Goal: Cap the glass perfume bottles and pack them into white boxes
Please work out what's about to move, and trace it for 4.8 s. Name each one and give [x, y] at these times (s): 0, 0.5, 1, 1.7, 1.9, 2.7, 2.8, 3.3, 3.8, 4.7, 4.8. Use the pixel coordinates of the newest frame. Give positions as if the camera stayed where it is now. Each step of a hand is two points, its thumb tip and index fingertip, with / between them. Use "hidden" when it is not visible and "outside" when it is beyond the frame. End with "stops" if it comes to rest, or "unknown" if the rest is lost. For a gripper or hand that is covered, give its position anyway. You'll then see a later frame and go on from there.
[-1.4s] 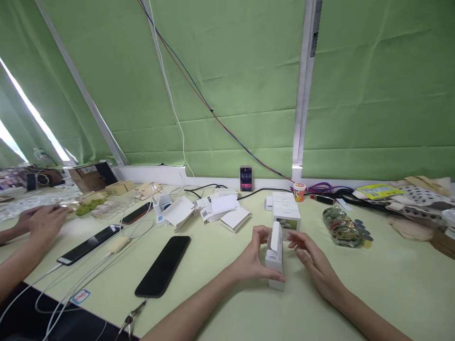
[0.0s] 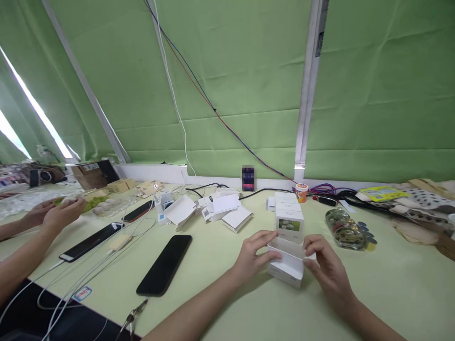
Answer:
white printed perfume box: [287, 261] [286, 259] [282, 256] [283, 251] [283, 254] [284, 249] [284, 246] [282, 246] [284, 248] [294, 252] [295, 253]
left hand: [282, 254]/[280, 231] [277, 247]/[269, 222] [275, 247]/[274, 230] [276, 249]/[277, 244] [275, 250]/[275, 247] [277, 251]/[278, 248] [277, 251]/[279, 247] [269, 243]/[268, 223] [261, 235]/[260, 216] [240, 228]/[232, 212] [239, 228]/[232, 212]
right hand: [306, 255]/[306, 256] [302, 245]/[293, 235] [302, 246]/[294, 230] [294, 256]/[297, 230] [295, 254]/[294, 231] [295, 259]/[292, 237] [296, 257]/[294, 236] [295, 257]/[296, 234] [298, 254]/[300, 231] [311, 243]/[309, 226] [311, 242]/[309, 226]

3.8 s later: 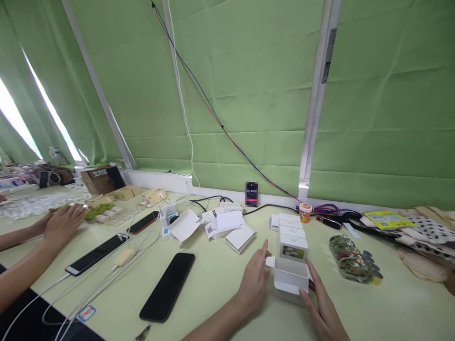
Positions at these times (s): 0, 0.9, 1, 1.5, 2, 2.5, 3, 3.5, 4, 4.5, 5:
white printed perfume box: [291, 281] [305, 294] [306, 295] [300, 285] stops
white cardboard insert: [240, 238] [243, 235] [244, 235] [249, 241] [244, 226] [241, 230] [244, 220] [256, 202] [296, 223] [302, 233] [301, 234]
left hand: [267, 263]/[266, 240] [244, 248]/[237, 231] [243, 248]/[237, 230] [250, 251]/[243, 233] [234, 229]/[240, 225] [232, 232]/[244, 228] [242, 226]/[245, 213] [264, 210]/[263, 200] [302, 248]/[280, 202] [289, 233]/[291, 211] [290, 234]/[293, 220]
right hand: [304, 285]/[306, 259] [317, 275]/[315, 254] [318, 274]/[315, 254] [309, 279]/[309, 255] [315, 280]/[312, 255] [322, 285]/[312, 261] [327, 289]/[312, 261] [335, 273]/[335, 255] [302, 235]/[300, 217] [318, 230]/[307, 215] [335, 227]/[322, 213]

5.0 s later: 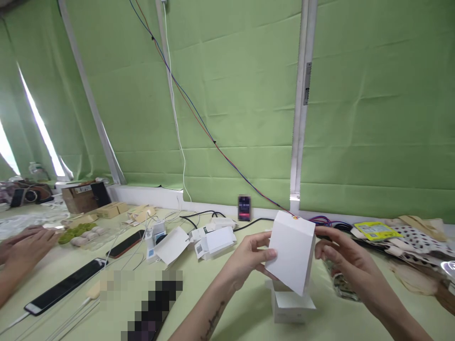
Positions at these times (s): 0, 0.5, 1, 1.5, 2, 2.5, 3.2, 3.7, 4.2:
white cardboard insert: [291, 252] [293, 266] [294, 269] [293, 276] [293, 277] [293, 276] [295, 280] [296, 281] [296, 285]
left hand: [280, 253]/[284, 236] [292, 262]/[308, 280] [280, 246]/[313, 273] [286, 265]/[312, 278] [283, 254]/[310, 276] [289, 257]/[307, 273] [290, 260]/[305, 275] [284, 252]/[305, 274] [286, 251]/[298, 291]
right hand: [323, 244]/[312, 229] [326, 258]/[323, 237] [318, 260]/[309, 262] [318, 264]/[310, 273] [319, 263]/[308, 276] [307, 264]/[303, 274] [307, 269]/[300, 260] [308, 270]/[307, 276] [305, 280]/[304, 293]

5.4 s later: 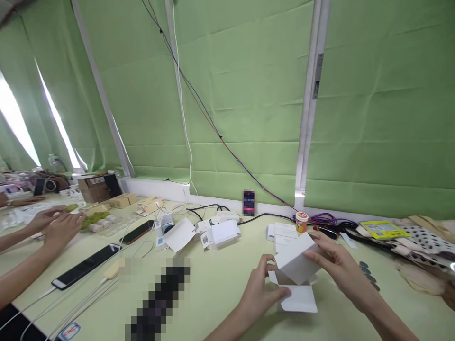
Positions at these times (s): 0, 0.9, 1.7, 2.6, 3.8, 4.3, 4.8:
white cardboard insert: [298, 260] [294, 266] [293, 267] [285, 273] [296, 276] [297, 274] [295, 279]
left hand: [289, 294]/[279, 263] [287, 289]/[282, 267] [286, 286]/[276, 278] [289, 293]/[278, 276] [289, 293]/[285, 277] [289, 296]/[282, 275] [291, 294]/[288, 273]
right hand: [305, 249]/[303, 255] [298, 259]/[301, 271] [298, 261]/[297, 272] [291, 279]/[285, 288] [303, 265]/[299, 272] [300, 263]/[296, 269] [296, 265]/[294, 279]

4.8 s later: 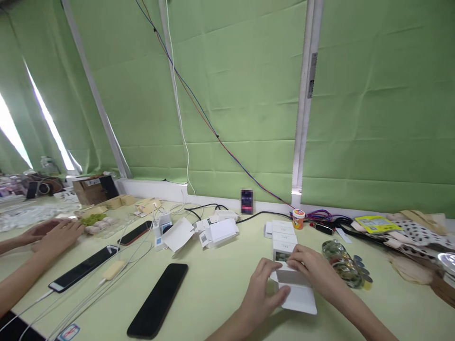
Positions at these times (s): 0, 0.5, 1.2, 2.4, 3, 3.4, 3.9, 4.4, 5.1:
white printed perfume box: [294, 292] [293, 291] [288, 284] [287, 284] [288, 283] [288, 285] [289, 286] [293, 286] [289, 283]
left hand: [288, 288]/[285, 269] [288, 286]/[284, 273] [284, 284]/[283, 264] [279, 280]/[282, 273] [280, 278]/[281, 276] [280, 278]/[281, 275] [281, 278]/[281, 274] [286, 280]/[284, 271] [283, 297]/[281, 271]
right hand: [293, 261]/[291, 273] [301, 272]/[299, 283] [307, 296]/[293, 266] [296, 280]/[287, 265] [300, 287]/[290, 273] [300, 286]/[289, 272] [301, 287]/[294, 277] [304, 281]/[297, 275] [328, 270]/[324, 266]

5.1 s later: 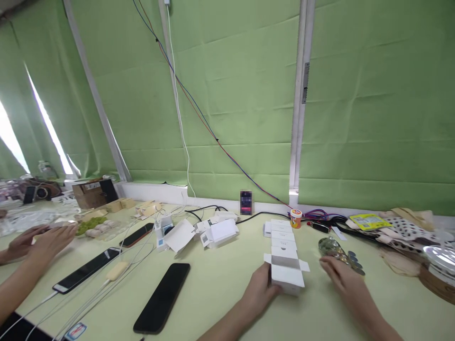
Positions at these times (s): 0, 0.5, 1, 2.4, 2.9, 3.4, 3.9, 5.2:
round glass perfume bottle: [342, 269] [342, 268] [335, 284] [308, 305] [310, 307] [309, 304] [312, 311] [308, 308]
small gold bottle cap: hidden hidden hidden [345, 286] [342, 284] [335, 290] [326, 296] [324, 296]
left hand: [282, 292]/[280, 267] outside/[300, 339] outside/[320, 318] [315, 323]/[308, 297] [314, 322]/[312, 297] [317, 325]/[307, 293] [324, 319]/[308, 290] [315, 312]/[308, 288]
right hand: [324, 264]/[320, 262] [345, 264]/[345, 259] [337, 281]/[343, 282] [344, 279]/[337, 277] [342, 285]/[334, 279] [336, 294]/[331, 293] [325, 287]/[322, 290] [327, 290]/[323, 294]

